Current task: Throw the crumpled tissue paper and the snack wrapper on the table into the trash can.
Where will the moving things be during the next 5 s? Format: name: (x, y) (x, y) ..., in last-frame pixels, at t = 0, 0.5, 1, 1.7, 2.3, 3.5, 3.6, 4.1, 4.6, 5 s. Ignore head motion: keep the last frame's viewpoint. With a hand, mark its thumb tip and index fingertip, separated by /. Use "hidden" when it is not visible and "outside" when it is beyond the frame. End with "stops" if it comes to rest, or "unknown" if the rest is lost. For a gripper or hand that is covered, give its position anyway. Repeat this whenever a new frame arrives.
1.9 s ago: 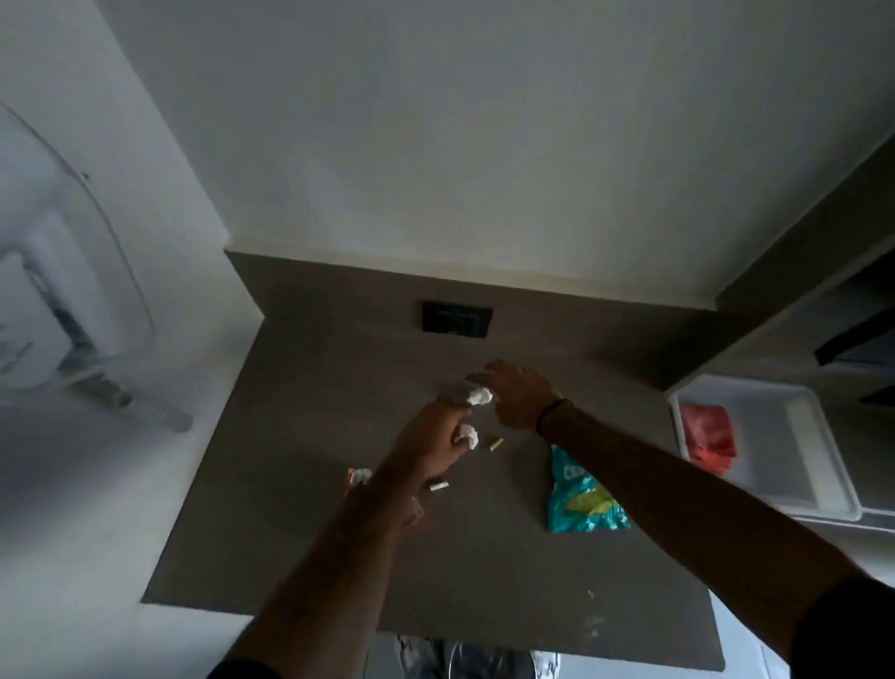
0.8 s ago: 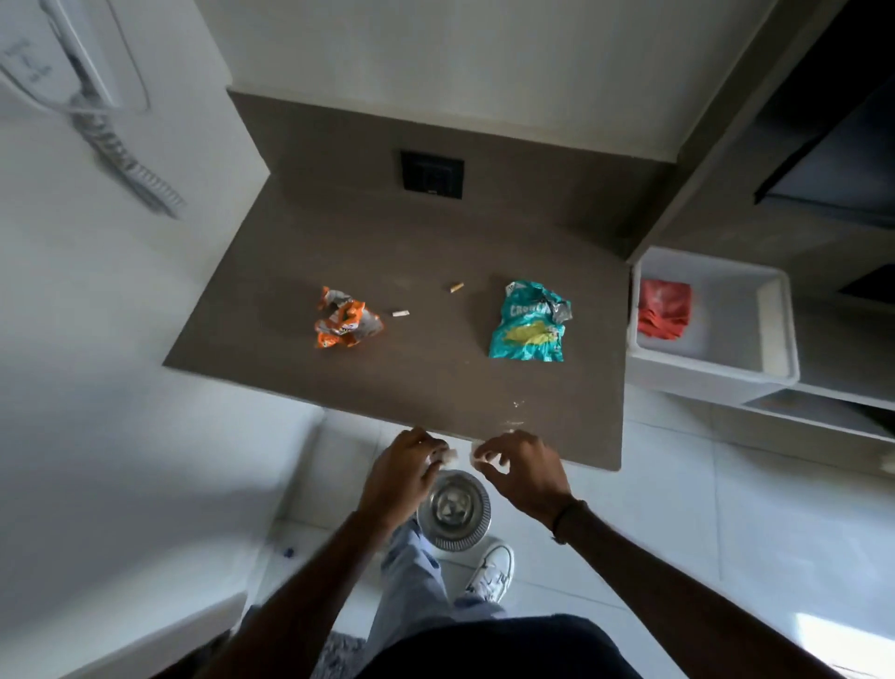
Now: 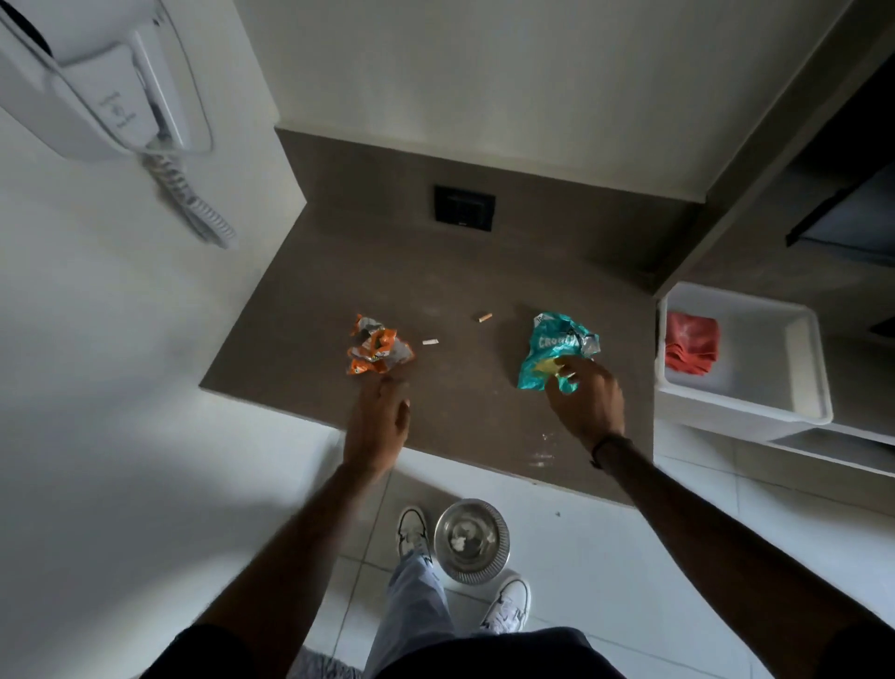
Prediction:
orange snack wrapper: (378, 347) (401, 369) (478, 523) (467, 519) stops
teal snack bag: (557, 350) (538, 357) (528, 445) (517, 546) (469, 546) stops
white cigarette butt: (431, 342) (431, 342) (431, 342) (431, 342) (431, 342) (438, 423) (443, 456) hidden hidden hidden
tan cigarette butt: (485, 316) (485, 316) (485, 316) (485, 316) (485, 316) (502, 413) (503, 444) hidden hidden hidden
left hand: (401, 402)/(399, 377) (394, 369)/(397, 351) (465, 542)/(473, 512) (450, 558)/(451, 517) (414, 490)/(418, 468) (436, 433)/(436, 419) (444, 473)/(443, 458) (453, 490)/(452, 487) (504, 407)/(497, 374) (626, 357)/(621, 318)
right hand: (552, 379)/(563, 358) (536, 364)/(551, 344) (525, 469)/(540, 450) (515, 586)/(525, 565) (515, 503)/(509, 499) (498, 418)/(505, 411) (501, 460)/(507, 454) (509, 518)/(511, 508) (602, 422)/(609, 408) (701, 360)/(731, 354)

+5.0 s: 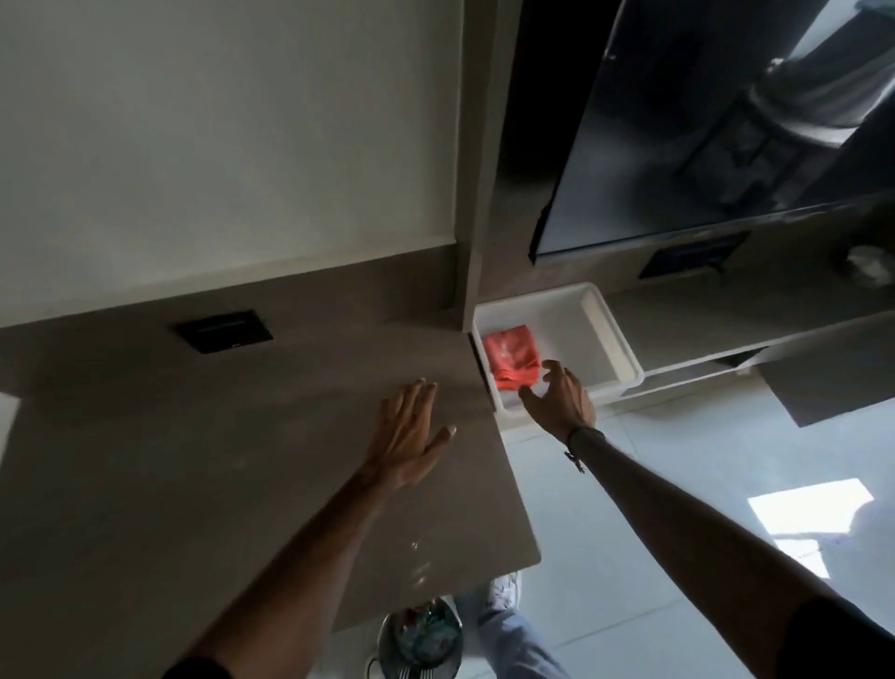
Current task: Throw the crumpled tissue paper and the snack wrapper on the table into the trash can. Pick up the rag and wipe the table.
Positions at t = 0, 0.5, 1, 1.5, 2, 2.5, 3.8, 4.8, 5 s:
red rag: (512, 357) (515, 358) (496, 404) (461, 427) (461, 427) hidden (454, 426) (426, 574) (480, 511)
metal mesh trash can: (421, 640) (421, 640) (421, 640) (421, 640) (421, 640) (421, 642) outside outside outside
left hand: (454, 421)/(436, 380) (512, 371)/(505, 325) (480, 395)/(479, 370) (421, 496)/(424, 477) outside/(390, 678) (394, 672)/(387, 667) outside outside outside
right hand: (520, 389)/(543, 366) (517, 352)/(535, 341) (513, 402)/(517, 401) (496, 486)/(504, 484) (454, 661)/(456, 652) (456, 651)/(460, 647) (443, 476)/(443, 413) (427, 572)/(424, 561) (444, 524)/(465, 515)

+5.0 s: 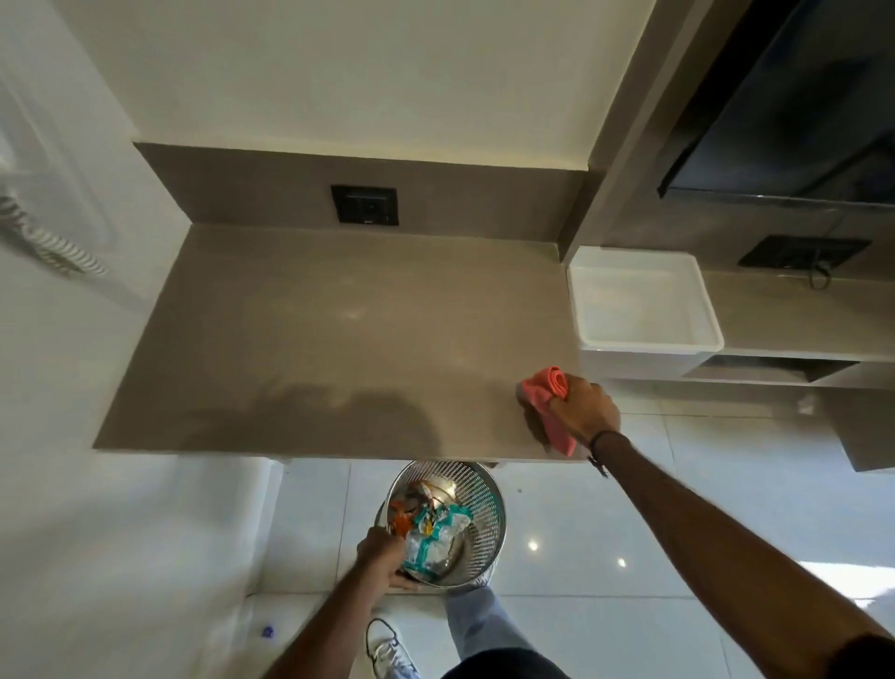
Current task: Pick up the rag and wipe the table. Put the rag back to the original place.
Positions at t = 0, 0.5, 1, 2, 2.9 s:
red rag: (548, 407) (453, 465) (503, 410) (503, 410) (496, 414)
metal mesh trash can: (443, 524) (424, 528) (426, 527) (425, 530) (460, 522)
left hand: (401, 545)/(397, 545) (383, 549)/(375, 554) (382, 553)/(377, 548) (414, 541)/(410, 542) (488, 422)/(476, 393)
right hand: (527, 392)/(541, 397) (459, 470)/(450, 457) (522, 460)/(529, 468) (460, 541)/(456, 529) (531, 403)/(545, 399)

